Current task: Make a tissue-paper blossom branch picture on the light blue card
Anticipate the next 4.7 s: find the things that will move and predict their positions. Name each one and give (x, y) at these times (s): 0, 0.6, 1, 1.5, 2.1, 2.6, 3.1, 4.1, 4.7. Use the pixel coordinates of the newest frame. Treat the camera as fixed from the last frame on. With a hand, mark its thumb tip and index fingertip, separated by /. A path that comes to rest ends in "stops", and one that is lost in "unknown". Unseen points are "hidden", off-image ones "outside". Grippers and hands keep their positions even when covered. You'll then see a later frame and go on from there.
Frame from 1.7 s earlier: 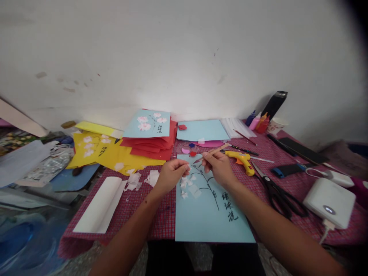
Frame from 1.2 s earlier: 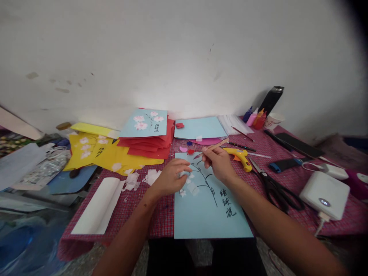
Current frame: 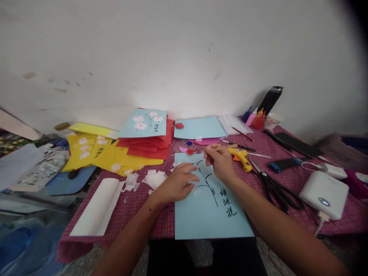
thin wooden stick tool: (217, 148) (217, 148) (219, 150) (206, 153) (206, 152) (205, 154) (205, 155) (206, 151) (205, 154)
pale pink tissue piece: (195, 191) (196, 190) (191, 168) (187, 161) (186, 163) (186, 162) (186, 161) (191, 163) (192, 166)
left hand: (192, 185)/(201, 183) (192, 189)/(196, 191) (188, 168)/(188, 167) (186, 165)/(185, 161) (183, 168)/(185, 160) (187, 165)/(185, 161) (187, 163)/(184, 161) (190, 166)/(191, 164) (190, 167)/(193, 165)
right hand: (207, 146)/(208, 151) (207, 147)/(207, 152) (209, 147)/(209, 150) (196, 158)/(196, 159) (196, 156)/(197, 157) (195, 158)/(195, 161) (195, 159)/(195, 158) (196, 159)/(196, 159) (193, 160)/(195, 165)

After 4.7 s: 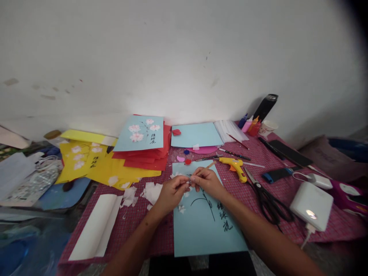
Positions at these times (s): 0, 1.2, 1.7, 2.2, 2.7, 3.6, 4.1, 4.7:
thin wooden stick tool: (202, 171) (212, 161) (216, 159) (213, 168) (215, 169) (212, 171) stops
pale pink tissue piece: (190, 182) (181, 177) (181, 179) (181, 179) hidden hidden hidden hidden
left hand: (188, 184)/(191, 181) (177, 176)/(179, 172) (165, 169)/(166, 166) (167, 183)/(171, 179) (168, 195)/(170, 195) (148, 198)/(153, 185) (152, 204)/(154, 195) (158, 198)/(160, 199)
right hand: (192, 177)/(193, 182) (207, 159)/(206, 166) (210, 158)/(209, 165) (206, 166)/(203, 165) (207, 166)/(203, 167) stops

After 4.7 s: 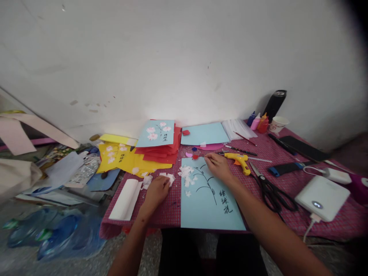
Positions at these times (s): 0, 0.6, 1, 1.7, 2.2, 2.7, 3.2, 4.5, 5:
thin wooden stick tool: (212, 161) (211, 161) (214, 162) (212, 163) (211, 163) (211, 163) (212, 164) (201, 167) (203, 165)
pale pink tissue piece: hidden hidden hidden hidden hidden hidden (175, 171) (192, 171) (193, 168)
left hand: (169, 182)/(170, 184) (163, 177)/(164, 177) (163, 176)/(163, 175) (161, 177)/(161, 179) (157, 176)/(159, 178) (156, 176)/(156, 179) (174, 166)/(172, 175) (194, 174)/(190, 177) (194, 174)/(194, 171)
right hand: (207, 158)/(204, 160) (207, 158)/(204, 160) (208, 157)/(204, 155) (206, 160)/(203, 158) (206, 160)/(202, 158) (206, 160)/(202, 158) (205, 161)/(203, 155) (193, 170)/(196, 168) (195, 167)/(196, 166)

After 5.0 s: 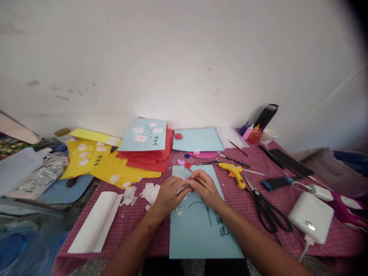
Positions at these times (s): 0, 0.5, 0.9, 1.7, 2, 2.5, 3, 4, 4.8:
thin wooden stick tool: (201, 181) (204, 180) (206, 180) (208, 180) (206, 181) (197, 200) (204, 185) (202, 177) (201, 172)
pale pink tissue piece: (188, 182) (189, 181) (185, 179) (182, 177) (173, 170) (172, 173) (174, 174) (182, 178) (188, 182)
pale pink tissue square: hidden (190, 181) (190, 180) (191, 177) (190, 178) (185, 204) (189, 219) stops
left hand: (189, 190)/(188, 186) (185, 184)/(188, 182) (182, 180)/(182, 177) (180, 179)/(181, 175) (170, 172)/(171, 168) (169, 171)/(170, 170) (172, 171)/(172, 172) (181, 179)/(181, 174) (187, 186)/(188, 178)
right hand: (191, 182)/(193, 181) (192, 179)/(195, 178) (194, 179)/(196, 178) (196, 177)/(199, 177) (195, 177)/(197, 177) (189, 202)/(188, 201) (194, 181)/(189, 179) (196, 173)/(191, 176) (194, 177)/(191, 176)

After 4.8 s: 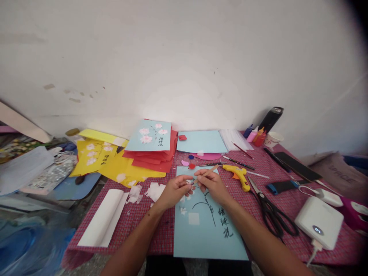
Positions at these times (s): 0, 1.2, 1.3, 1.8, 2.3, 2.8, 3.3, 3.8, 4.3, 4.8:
thin wooden stick tool: (205, 172) (206, 173) (207, 174) (209, 171) (206, 173) (205, 173) (210, 171) stops
pale pink tissue piece: (193, 182) (195, 183) (195, 183) (191, 181) (192, 182) (193, 182) (176, 180) (175, 185) stops
left hand: (192, 186)/(193, 179) (194, 188)/(195, 180) (193, 187)/(195, 180) (189, 184)/(192, 177) (191, 186)/(193, 179) (191, 187)/(194, 180) (173, 179)/(175, 174) (170, 185)/(175, 180) (183, 207)/(185, 207) (193, 220)/(191, 219)
right hand: (199, 177)/(196, 177) (198, 178)/(199, 181) (197, 177)/(200, 183) (202, 172)/(203, 179) (199, 176)/(197, 177) (198, 176)/(199, 182) (205, 170)/(206, 174) (205, 170)/(206, 176) (205, 169)/(206, 175) (208, 168)/(209, 175)

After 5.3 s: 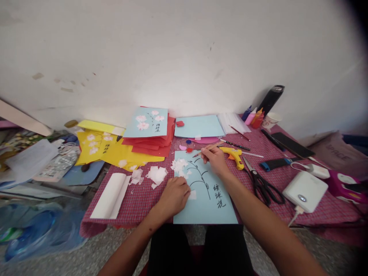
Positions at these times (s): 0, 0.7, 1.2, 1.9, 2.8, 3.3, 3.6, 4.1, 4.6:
thin wooden stick tool: (208, 150) (205, 158) (205, 160) (217, 156) (206, 162) (206, 162) (213, 153) (207, 157) (208, 153)
pale pink tissue square: (193, 195) (191, 163) (191, 162) (188, 158) stops
left hand: (190, 192)/(189, 195) (187, 162)/(189, 165) (189, 160)/(190, 163) (184, 158)/(183, 162) (188, 161)/(190, 164) (188, 161)/(189, 165) (186, 159)/(187, 161) (186, 159)/(189, 159) (188, 162)/(191, 158)
right hand: (203, 148)/(204, 154) (195, 163)/(195, 158) (193, 160)/(195, 159) (206, 149)/(200, 148) (193, 160)/(195, 159) (193, 160)/(195, 158) (205, 149)/(198, 147) (196, 155)/(194, 159) (197, 153)/(198, 157)

